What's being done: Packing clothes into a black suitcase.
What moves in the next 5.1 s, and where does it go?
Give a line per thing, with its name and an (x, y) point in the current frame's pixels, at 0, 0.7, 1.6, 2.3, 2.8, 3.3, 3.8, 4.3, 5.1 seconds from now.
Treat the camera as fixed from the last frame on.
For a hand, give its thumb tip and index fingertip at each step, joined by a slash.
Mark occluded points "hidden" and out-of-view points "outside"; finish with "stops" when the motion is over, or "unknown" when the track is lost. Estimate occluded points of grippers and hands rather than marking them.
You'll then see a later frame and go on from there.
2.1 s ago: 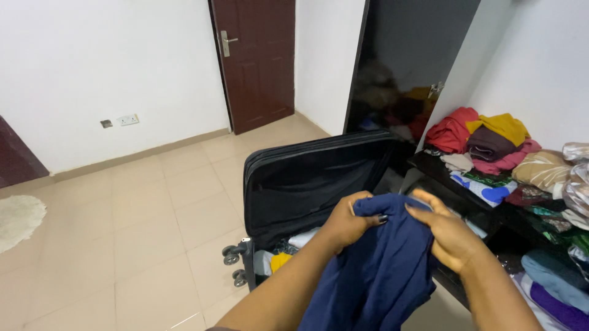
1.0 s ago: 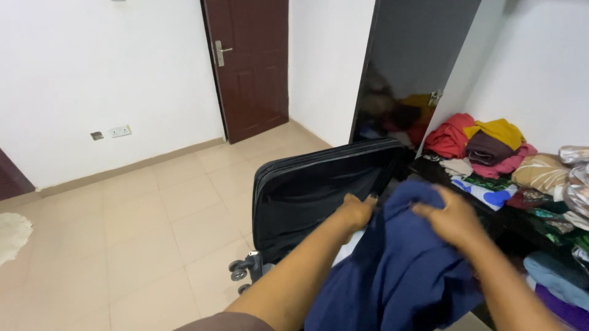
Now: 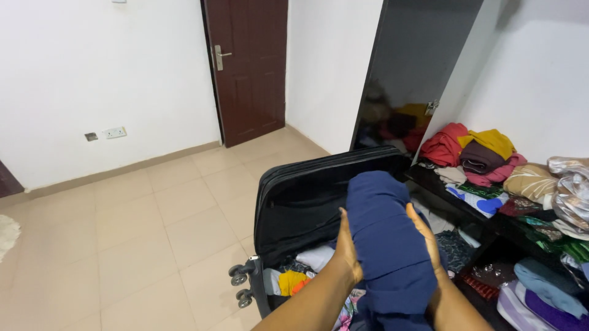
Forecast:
navy blue garment: (388, 248) (380, 258) (380, 283) (408, 275) (411, 273) (406, 255) (408, 254) (407, 253) (421, 249)
left hand: (339, 208)/(377, 218) (324, 211)/(367, 215) (354, 229)/(342, 225) (367, 213)/(387, 237) (384, 227)/(389, 235) (378, 214)/(365, 213) (376, 214)/(388, 231) (380, 211)/(383, 230) (392, 215)/(393, 221)
right hand: (410, 206)/(380, 208) (401, 220)/(404, 207) (400, 252)/(401, 240) (433, 249)/(417, 246) (454, 265)/(440, 260) (472, 266)/(430, 257) (451, 265)/(417, 259) (455, 254)/(420, 250) (477, 247)/(440, 246)

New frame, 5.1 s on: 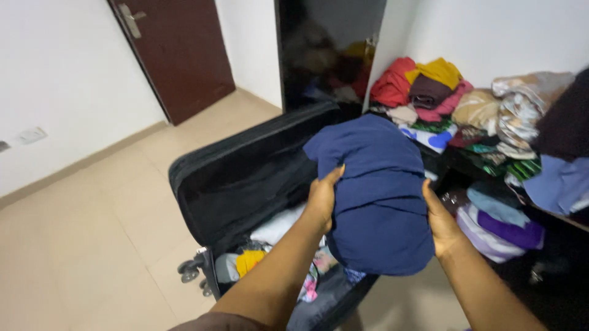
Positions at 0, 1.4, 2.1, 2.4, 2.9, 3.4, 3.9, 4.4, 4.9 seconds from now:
navy blue garment: (375, 195) (403, 163) (394, 145) (398, 130) (405, 108) (400, 109) (389, 110) (385, 97) (383, 77)
left hand: (342, 167)/(346, 172) (361, 151)/(361, 156) (362, 140)/(356, 150) (369, 132)/(356, 143) (380, 109)/(363, 122) (393, 102)/(370, 118) (377, 109)/(364, 115) (370, 95)/(354, 113) (364, 85)/(359, 94)
right hand: (427, 182)/(396, 187) (429, 143)/(410, 147) (420, 126)/(403, 130) (422, 113)/(405, 118) (429, 92)/(409, 102) (426, 98)/(401, 109) (415, 96)/(393, 107) (408, 84)/(390, 92) (400, 70)/(386, 74)

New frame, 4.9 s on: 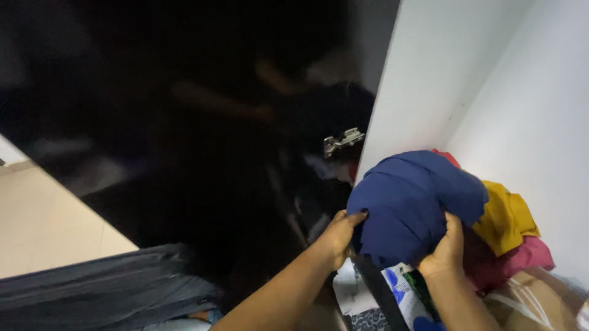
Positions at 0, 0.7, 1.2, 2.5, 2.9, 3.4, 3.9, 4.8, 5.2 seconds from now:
navy blue garment: (411, 204) (425, 143) (427, 152) (431, 139) (430, 139) (428, 146) (429, 143) (407, 165) (407, 165)
left hand: (364, 212)/(362, 212) (379, 181)/(377, 173) (381, 177)/(383, 175) (408, 187)/(405, 174) (406, 176)/(410, 170) (404, 184)/(402, 177) (385, 192)/(388, 183) (308, 227)/(317, 223) (236, 288)/(247, 280)
right hand: (448, 207)/(426, 198) (440, 148)/(431, 147) (448, 165)/(435, 160) (399, 157)/(420, 132) (397, 162)/(419, 137) (397, 163)/(420, 139) (400, 160)/(420, 136) (349, 230)/(360, 200) (264, 280)/(276, 251)

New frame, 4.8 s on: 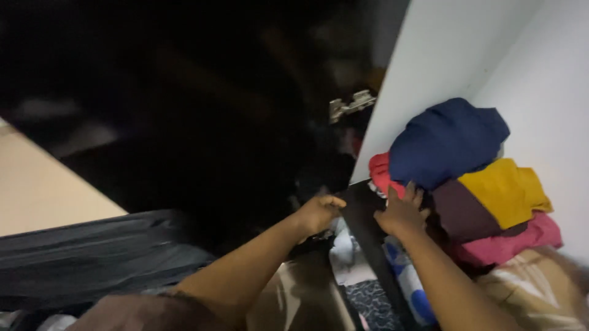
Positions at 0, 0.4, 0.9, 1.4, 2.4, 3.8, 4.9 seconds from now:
left hand: (336, 211)/(346, 208) (261, 267)/(272, 259) (202, 301)/(211, 292) outside outside outside outside
right hand: (376, 217)/(390, 187) (287, 260)/(301, 232) (236, 312)/(251, 281) outside/(220, 305) outside/(146, 325) outside outside

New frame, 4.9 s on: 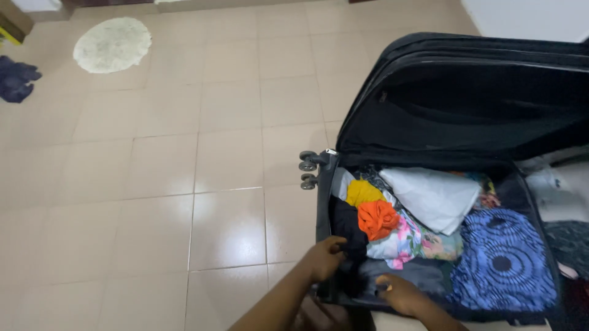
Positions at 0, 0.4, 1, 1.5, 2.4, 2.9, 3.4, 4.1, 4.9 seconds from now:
orange garment: (377, 219) (381, 207) (371, 261) (371, 265) (371, 265) (371, 265) (371, 265) (371, 265) hidden
white folded cloth: (434, 197) (434, 197) (434, 197) (434, 197) (434, 197) (446, 166) (439, 164) (418, 198) (408, 266)
left hand: (343, 256)/(342, 241) (364, 242)/(354, 219) (366, 226)/(344, 211) (360, 246)/(359, 248) (354, 247)/(352, 249) (361, 209)/(358, 207) (380, 197)/(373, 196) (387, 223)/(388, 211) (359, 283)/(364, 270)
right hand: (378, 296)/(377, 283) (381, 227)/(397, 200) (365, 242)/(358, 242) (386, 203)/(399, 176) (430, 193)/(429, 183) (442, 185)/(445, 193) (418, 193)/(415, 194) (429, 248)/(420, 249) (415, 254)/(414, 244)

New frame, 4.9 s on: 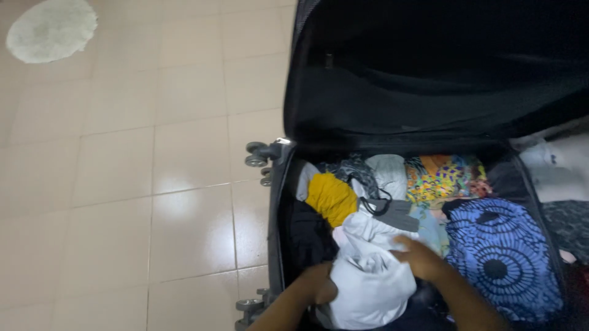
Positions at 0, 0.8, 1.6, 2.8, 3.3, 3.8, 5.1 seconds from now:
white folded cloth: (370, 280) (386, 322) stops
blue circle-patterned garment: (502, 257) (475, 271) (442, 269) (398, 264) stops
light blue denim garment: hidden hidden (500, 285) (500, 285) (492, 281) (463, 265) (414, 266)
left hand: (329, 290)/(336, 275) (350, 248)/(359, 236) (375, 268)/(391, 258) (360, 265)/(359, 248) (360, 263)/(360, 244) (354, 255)/(351, 237) (380, 269)/(379, 239)
right hand: (387, 256)/(387, 245) (460, 259)/(500, 231) (440, 262)/(442, 246) (443, 291)/(468, 250) (465, 274)/(469, 251) (447, 251)/(465, 218) (398, 248)/(396, 233)

